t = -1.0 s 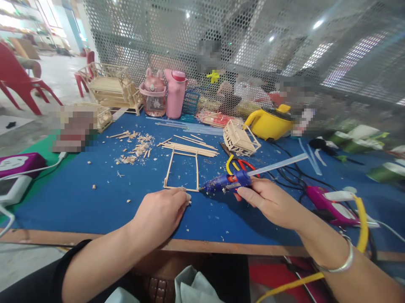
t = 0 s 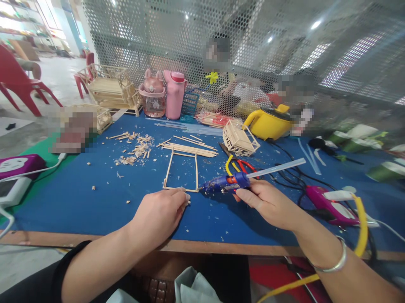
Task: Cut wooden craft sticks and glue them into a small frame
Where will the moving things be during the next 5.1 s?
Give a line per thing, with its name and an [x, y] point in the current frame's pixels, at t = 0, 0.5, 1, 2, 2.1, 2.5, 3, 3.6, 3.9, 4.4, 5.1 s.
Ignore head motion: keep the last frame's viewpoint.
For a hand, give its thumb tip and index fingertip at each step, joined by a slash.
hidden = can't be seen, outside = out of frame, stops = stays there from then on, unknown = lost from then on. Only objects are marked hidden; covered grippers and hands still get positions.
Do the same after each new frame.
blue hot glue gun: [228, 183] [268, 133] [247, 133] [253, 139] stops
left hand: [184, 200]/[187, 202] [185, 202]/[189, 203] [189, 201]/[193, 194] [185, 201]/[191, 193] [185, 202]/[191, 193] [184, 201]/[190, 194] [183, 203]/[191, 194] [183, 202]/[191, 194] [183, 202]/[191, 194] [183, 202]/[191, 194] [153, 190]/[148, 180]
right hand: [236, 189]/[237, 201] [270, 139]/[264, 148] [254, 134]/[259, 119] [201, 185]/[201, 187] [200, 186]/[200, 189] [199, 188]/[198, 190] [204, 188]/[199, 184] [199, 189]/[199, 191] [199, 190]/[199, 192] [199, 190]/[199, 192] [211, 168]/[217, 181]

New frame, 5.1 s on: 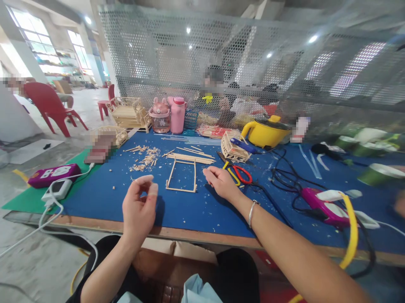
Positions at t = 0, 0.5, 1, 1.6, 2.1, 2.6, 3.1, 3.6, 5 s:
left hand: [157, 185]/[154, 178] [211, 189]/[213, 184] [225, 179]/[214, 164] [225, 203]/[222, 194] [222, 201]/[214, 185] [179, 191]/[179, 185] [193, 204]/[194, 194] [191, 202]/[195, 195] [169, 189]/[167, 187]
right hand: [203, 170]/[210, 181] [206, 172]/[212, 165] [214, 170]/[226, 149] [205, 197]/[207, 156] [205, 193]/[205, 161] [199, 195]/[195, 183] [194, 193]/[194, 189] [194, 191]/[194, 188] [199, 181]/[193, 181]

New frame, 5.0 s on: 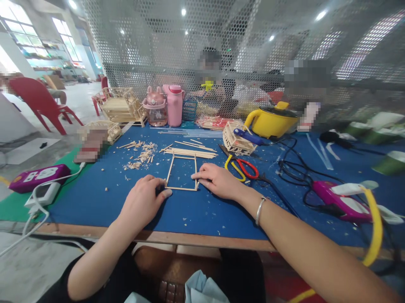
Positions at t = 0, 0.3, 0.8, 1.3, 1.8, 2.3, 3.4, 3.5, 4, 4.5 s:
rectangular wooden stick frame: [182, 173] [185, 173] [191, 175] [196, 183] [192, 175] [193, 176] [194, 178] [193, 179] [188, 177] [182, 183]
left hand: [167, 189]/[165, 186] [164, 183]/[164, 185] [163, 155]/[166, 153] [163, 153]/[166, 150] [163, 171]/[165, 169] [173, 187]/[171, 187] [172, 187]/[172, 188] [171, 187]/[171, 187] [166, 185]/[165, 181] [160, 188]/[157, 162]
right hand: [201, 179]/[193, 179] [196, 182]/[197, 185] [189, 184]/[190, 191] [185, 195]/[185, 202] [212, 160]/[206, 156] [221, 171]/[217, 170] [215, 192]/[216, 193] [215, 192]/[215, 193] [218, 190]/[214, 185] [179, 170]/[165, 169]

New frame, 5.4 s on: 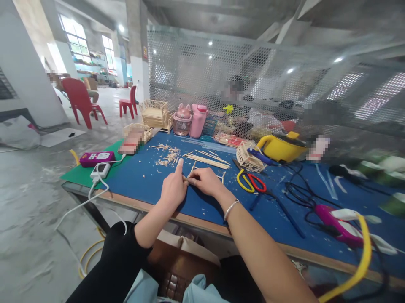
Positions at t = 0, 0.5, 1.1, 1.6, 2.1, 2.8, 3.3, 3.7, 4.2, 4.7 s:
rectangular wooden stick frame: [209, 176] [209, 180] [209, 181] [198, 173] [204, 179] [211, 180] stops
left hand: [185, 182]/[181, 160] [186, 181]/[182, 160] [185, 181]/[182, 161] [177, 172]/[173, 158] [178, 177]/[179, 164] [151, 171]/[146, 150] [179, 171]/[178, 164] [166, 170]/[163, 159] [176, 189]/[175, 178] [191, 184]/[190, 188]
right hand: [189, 180]/[188, 181] [191, 177]/[188, 175] [186, 178]/[185, 180] [212, 157]/[205, 151] [197, 191]/[198, 190] [175, 203]/[167, 187] [239, 202]/[235, 199] [141, 248]/[148, 211] [249, 231]/[246, 226] [227, 197]/[228, 198]

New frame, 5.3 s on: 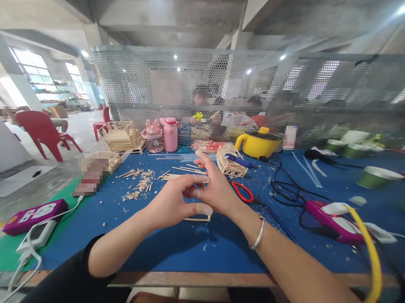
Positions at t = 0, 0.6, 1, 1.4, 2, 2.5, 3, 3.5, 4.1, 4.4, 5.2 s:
short wooden stick: hidden hidden [193, 165] [197, 166] [210, 200] [213, 189] [208, 175] [201, 171] hidden hidden hidden
thin wooden stick: hidden hidden hidden hidden hidden hidden hidden hidden [189, 163] [189, 164] [211, 195]
small wooden stick: hidden [165, 172] [164, 173] [163, 174] [164, 174] [163, 174] [161, 172] [159, 170] [156, 175] [156, 180] [158, 194]
left hand: [213, 209]/[211, 181] [151, 169]/[151, 167] [161, 176]/[160, 178] [159, 177]/[158, 179] [164, 176]/[163, 174] [159, 174]/[158, 175] [155, 174]/[157, 170] [153, 174]/[154, 178] [158, 179]/[154, 165] [161, 184]/[160, 173] [160, 173]/[160, 169]
right hand: [186, 187]/[195, 151] [213, 167]/[207, 163] [207, 173]/[206, 174] [207, 172]/[203, 173] [208, 202]/[216, 209] [211, 193]/[218, 200] [207, 171]/[213, 179] [198, 166]/[198, 166] [192, 166]/[193, 163] [188, 159]/[190, 157] [208, 203]/[215, 212]

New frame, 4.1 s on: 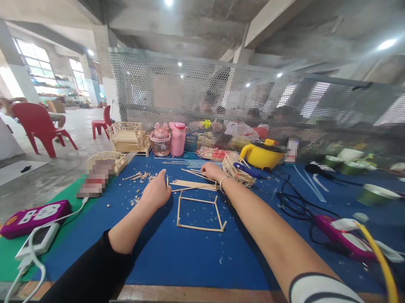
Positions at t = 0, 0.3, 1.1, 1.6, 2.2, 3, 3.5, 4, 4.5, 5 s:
thin wooden stick: [196, 170] [197, 171] [224, 206] [221, 210] [220, 207] [232, 194] [236, 184] [234, 188] [231, 187] [222, 188]
small wooden stick: [167, 181] [168, 186] [169, 201] [169, 203] [169, 203] [179, 215] [179, 216] [179, 214] hidden hidden
left hand: [168, 185]/[164, 170] [172, 190]/[169, 179] [172, 180]/[171, 175] [173, 182]/[172, 178] [174, 184]/[174, 180] [181, 199]/[179, 200] [181, 200]/[178, 201] [181, 195]/[177, 179] [180, 197]/[171, 210] [174, 198]/[173, 207]
right hand: [200, 174]/[201, 171] [197, 167]/[198, 164] [222, 214]/[229, 224] [221, 217]/[231, 227] [221, 217]/[232, 228] [231, 200]/[232, 207] [238, 193]/[238, 196] [235, 196]/[232, 196] [237, 196]/[233, 195] [232, 201]/[229, 201]

